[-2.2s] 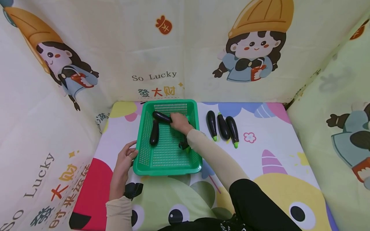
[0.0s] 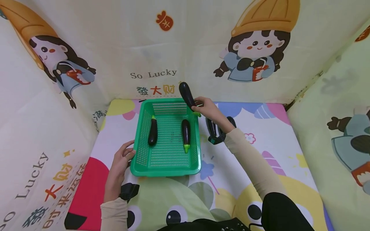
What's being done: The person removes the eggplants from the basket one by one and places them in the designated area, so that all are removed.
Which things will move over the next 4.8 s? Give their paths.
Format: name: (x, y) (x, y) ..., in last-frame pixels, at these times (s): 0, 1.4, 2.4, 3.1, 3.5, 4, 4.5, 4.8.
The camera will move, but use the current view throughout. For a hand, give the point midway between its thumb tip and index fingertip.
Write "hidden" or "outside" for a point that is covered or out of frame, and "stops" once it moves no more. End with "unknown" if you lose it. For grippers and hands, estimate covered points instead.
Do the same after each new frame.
dark purple eggplant: (188, 98) (234, 110) (243, 125) (242, 129) stops
right hand: (191, 103) (237, 115) (247, 130) (247, 135) (247, 134) (245, 135) (246, 132) (240, 130)

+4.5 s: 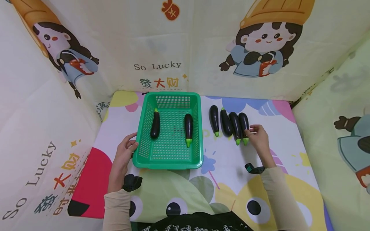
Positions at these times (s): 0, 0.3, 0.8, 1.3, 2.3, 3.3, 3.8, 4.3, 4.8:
right hand: (250, 129) (244, 127) (228, 121) (201, 117) (162, 116) (157, 121) (154, 123) (153, 125) (154, 120)

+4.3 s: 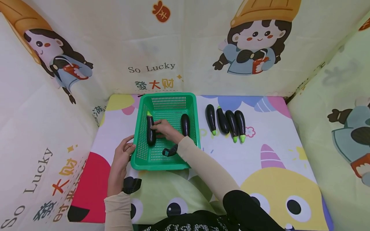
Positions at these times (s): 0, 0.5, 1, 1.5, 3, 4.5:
dark purple eggplant: (151, 129) (151, 125) (154, 119) (164, 115) (226, 113) (246, 123)
right hand: (150, 126) (151, 121) (155, 115) (164, 110) (232, 110) (253, 119)

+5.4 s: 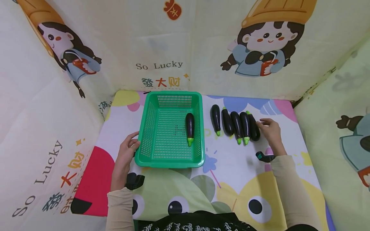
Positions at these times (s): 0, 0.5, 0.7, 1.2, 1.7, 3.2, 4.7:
dark purple eggplant: (190, 128) (190, 128) (190, 128) (190, 128) (190, 128) (192, 130) (178, 120)
right hand: (261, 121) (253, 117) (243, 115) (219, 115) (192, 122) (188, 128) (176, 120)

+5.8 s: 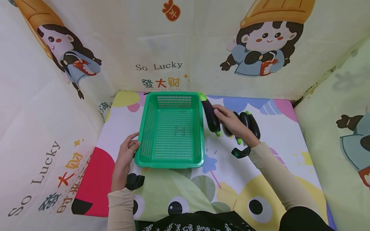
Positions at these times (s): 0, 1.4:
dark purple eggplant: (209, 112) (271, 127)
right hand: (212, 109) (276, 124)

